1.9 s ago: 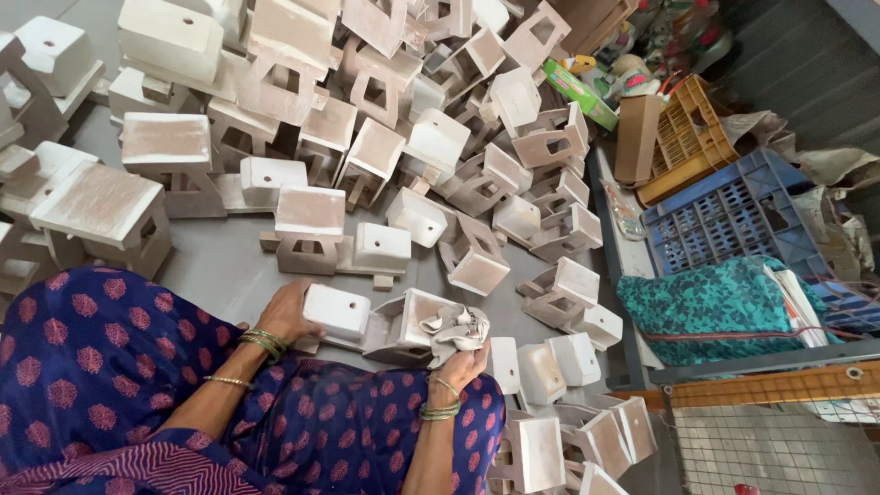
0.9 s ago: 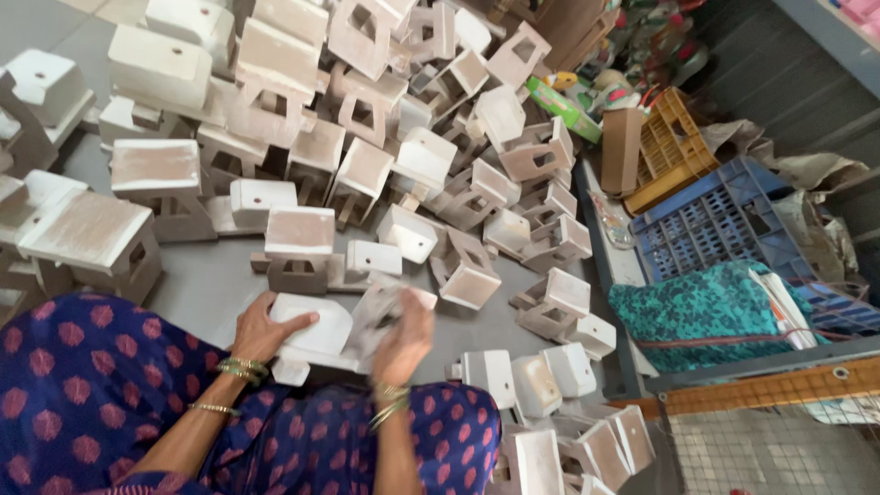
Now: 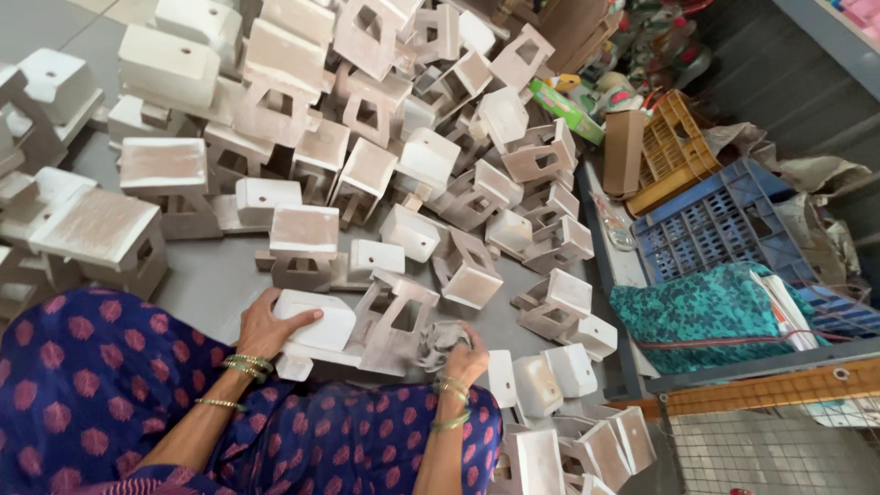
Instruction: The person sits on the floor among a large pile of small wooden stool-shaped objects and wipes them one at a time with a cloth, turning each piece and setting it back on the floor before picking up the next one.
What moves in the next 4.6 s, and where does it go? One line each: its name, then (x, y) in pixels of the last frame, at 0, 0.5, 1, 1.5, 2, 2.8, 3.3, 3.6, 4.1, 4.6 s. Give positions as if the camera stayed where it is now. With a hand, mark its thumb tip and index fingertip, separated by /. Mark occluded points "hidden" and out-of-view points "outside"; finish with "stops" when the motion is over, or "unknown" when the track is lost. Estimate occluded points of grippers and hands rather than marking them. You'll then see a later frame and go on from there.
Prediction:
grey wiping cloth: (440, 345) (435, 352) (429, 366) (430, 369) hidden hidden hidden (412, 377) (405, 375) (402, 376)
left hand: (318, 314)/(292, 302) (323, 324)/(299, 298) (323, 327)/(301, 297) (325, 329)/(304, 298) (323, 331)/(305, 288) (323, 330)/(296, 288) (323, 329)/(297, 291) (317, 320)/(287, 288) (313, 317)/(283, 288) (309, 317)/(280, 287)
right hand: (457, 347)/(456, 326) (451, 324)/(443, 313) (429, 325)/(421, 322) (443, 330)/(427, 327) (410, 360)/(408, 359) (390, 339)/(381, 341) (384, 342)/(387, 346) (407, 330)/(397, 331) (408, 326)/(388, 332) (399, 336)/(381, 332)

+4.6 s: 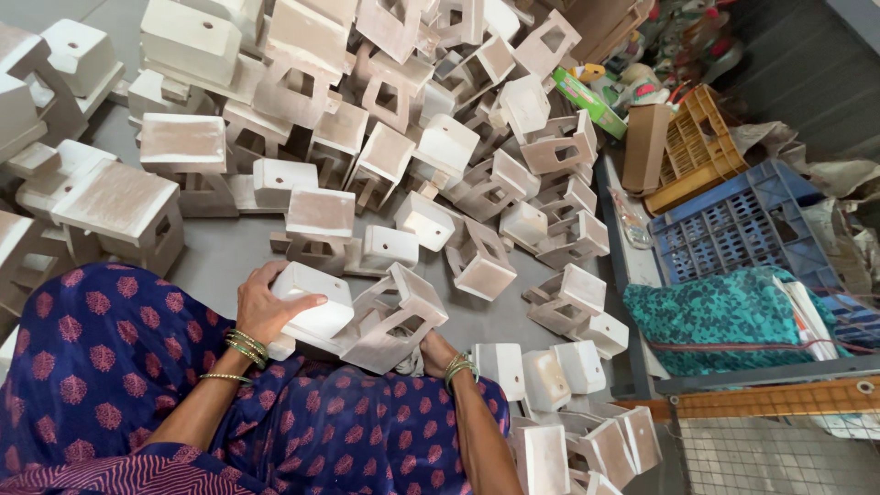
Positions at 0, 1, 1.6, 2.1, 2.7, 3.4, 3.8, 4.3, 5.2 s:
white and brown wooden toy body: (344, 238) (344, 238) (344, 238) (344, 238) (344, 238) (344, 238) (344, 238) (345, 238) (356, 293)
grey wiping cloth: (410, 363) (387, 304) (384, 291) (391, 294) (347, 264) hidden hidden hidden hidden
left hand: (321, 301)/(293, 270) (330, 308)/(299, 269) (341, 321)/(310, 274) (346, 325)/(316, 277) (332, 346)/(314, 284) (364, 306)/(357, 253) (312, 245)/(303, 217) (318, 258)/(324, 196) (326, 302)/(343, 238)
right hand: (408, 324)/(390, 319) (389, 310)/(404, 298) (348, 275)/(375, 292) (355, 276)/(367, 293) (307, 355)/(343, 292) (524, 429)/(558, 394) (515, 424)/(537, 397) (490, 394)/(505, 374) (512, 414)/(531, 395)

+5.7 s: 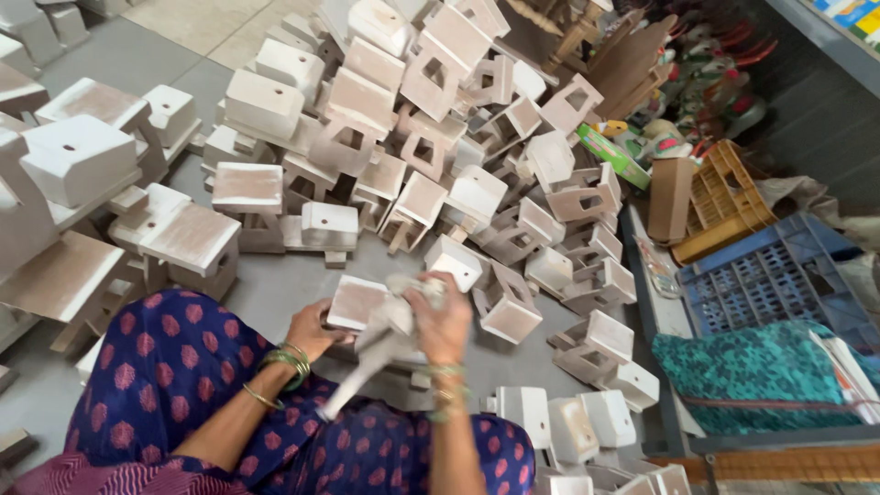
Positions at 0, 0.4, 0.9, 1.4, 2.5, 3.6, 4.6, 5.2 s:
white and brown wooden toy body: (371, 323) (388, 331) (390, 333) (389, 333) (383, 332) stops
grey wiping cloth: (399, 313) (345, 298) (352, 297) (332, 320) (408, 352) (370, 387) stops
left hand: (349, 340)/(345, 310) (339, 332)/(333, 326) (341, 339)/(337, 328) (343, 334)/(337, 326) (355, 325)/(343, 314) (358, 324)/(352, 318) (357, 324)/(348, 319) (353, 322)/(344, 323)
right hand: (409, 292)/(424, 279) (351, 338)/(344, 308) (357, 343)/(348, 310) (353, 337)/(348, 320) (413, 365)/(403, 345) (386, 357)/(376, 335) (385, 360)/(383, 330) (381, 348)/(381, 333)

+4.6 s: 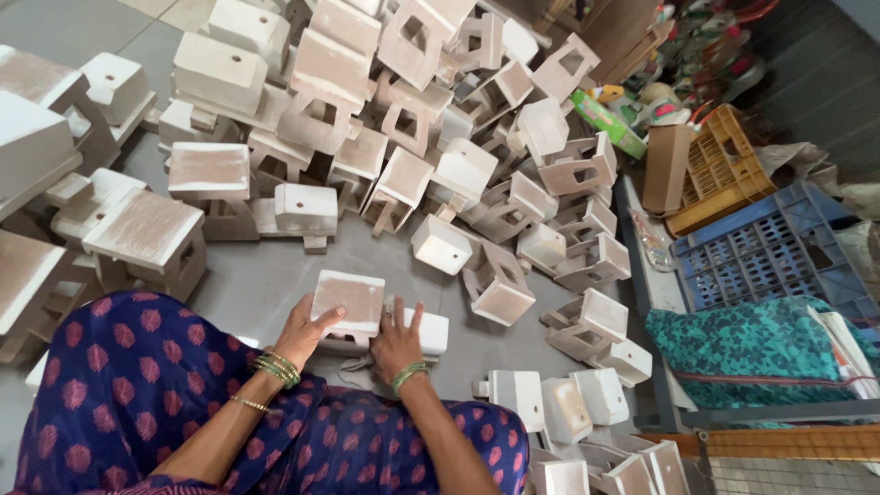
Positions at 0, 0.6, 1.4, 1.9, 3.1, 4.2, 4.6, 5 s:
white and brown wooden toy body: (369, 318) (368, 315) (366, 316) (365, 316) (379, 345) (374, 347) (379, 349) (385, 353)
grey wiping cloth: (360, 368) (362, 371) (434, 316) (429, 322) (442, 355) (445, 328) (427, 313) (375, 310)
left hand: (343, 309)/(334, 303) (339, 307)/(330, 308) (339, 306)/(332, 304) (336, 306)/(331, 300) (310, 375)/(313, 342) (310, 387)/(320, 351) (314, 388)/(317, 360) (316, 382)/(325, 355)
right hand: (374, 343)/(371, 312) (371, 330)/(370, 315) (419, 327)/(431, 302) (429, 334)/(424, 321) (440, 370)/(433, 360) (434, 328)/(443, 314) (427, 308)/(440, 293) (369, 328)/(364, 303)

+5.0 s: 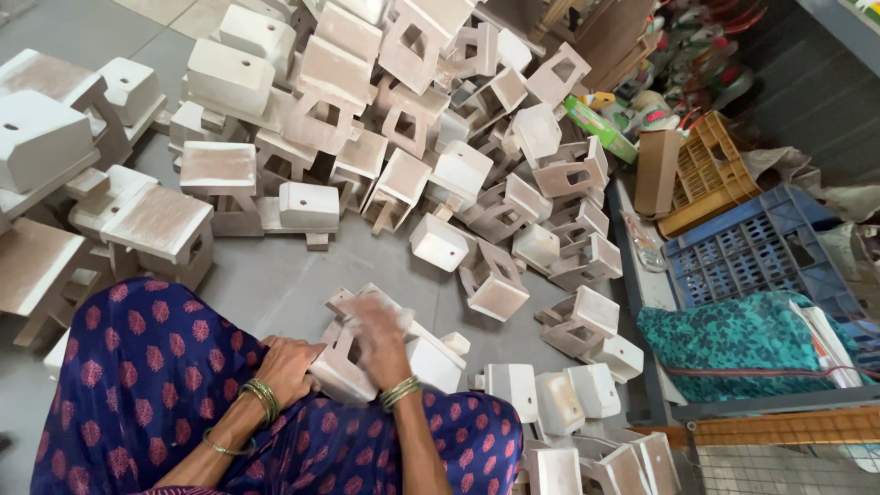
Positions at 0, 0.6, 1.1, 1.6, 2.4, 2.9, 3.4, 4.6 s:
white and brown wooden toy body: (384, 351) (384, 352) (387, 349) (383, 347) (377, 347) (380, 349) (375, 348) (357, 311)
grey wiping cloth: (374, 308) (350, 287) (300, 315) (476, 346) (443, 324) (446, 358) (442, 353) (427, 334)
left hand: (315, 378)/(325, 352) (316, 384)/(329, 355) (315, 380)/(318, 362) (318, 383)/(324, 349) (316, 385)/(314, 356) (318, 383)/(320, 353) (312, 381)/(322, 349) (320, 292)/(327, 297)
right hand: (367, 325)/(364, 301) (358, 272)/(359, 253) (316, 316)/(312, 294) (491, 351)/(493, 332) (435, 326)/(434, 304) (459, 373)/(444, 360) (419, 355)/(414, 331) (431, 296)/(425, 287)

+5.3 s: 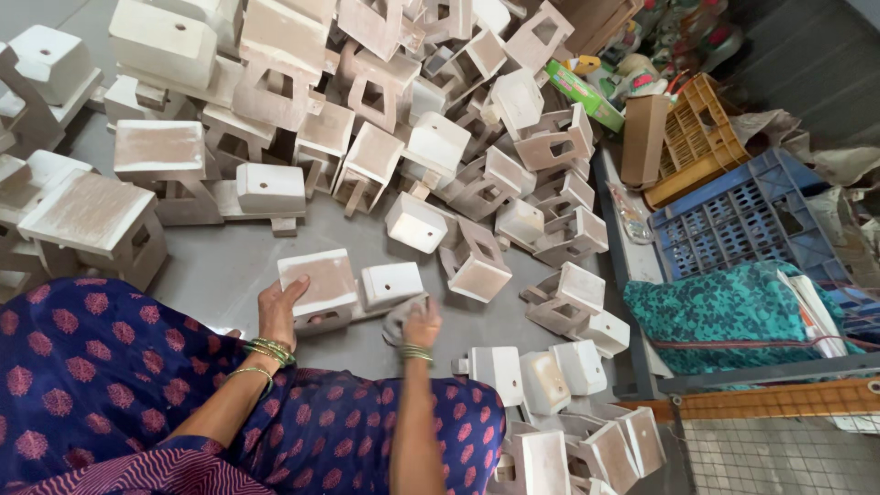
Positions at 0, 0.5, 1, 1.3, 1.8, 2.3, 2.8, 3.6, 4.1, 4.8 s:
grey wiping cloth: (400, 322) (404, 330) (348, 342) (402, 331) (401, 314) (403, 316) (389, 339) (359, 340) (365, 299) (362, 320)
right hand: (414, 299)/(422, 288) (420, 305)/(429, 292) (352, 346)/(348, 334) (414, 318)/(418, 309) (384, 314)/(391, 310) (408, 308)/(413, 298) (404, 310)/(402, 308) (365, 326)/(372, 321) (361, 296)/(351, 274) (356, 308)/(347, 292)

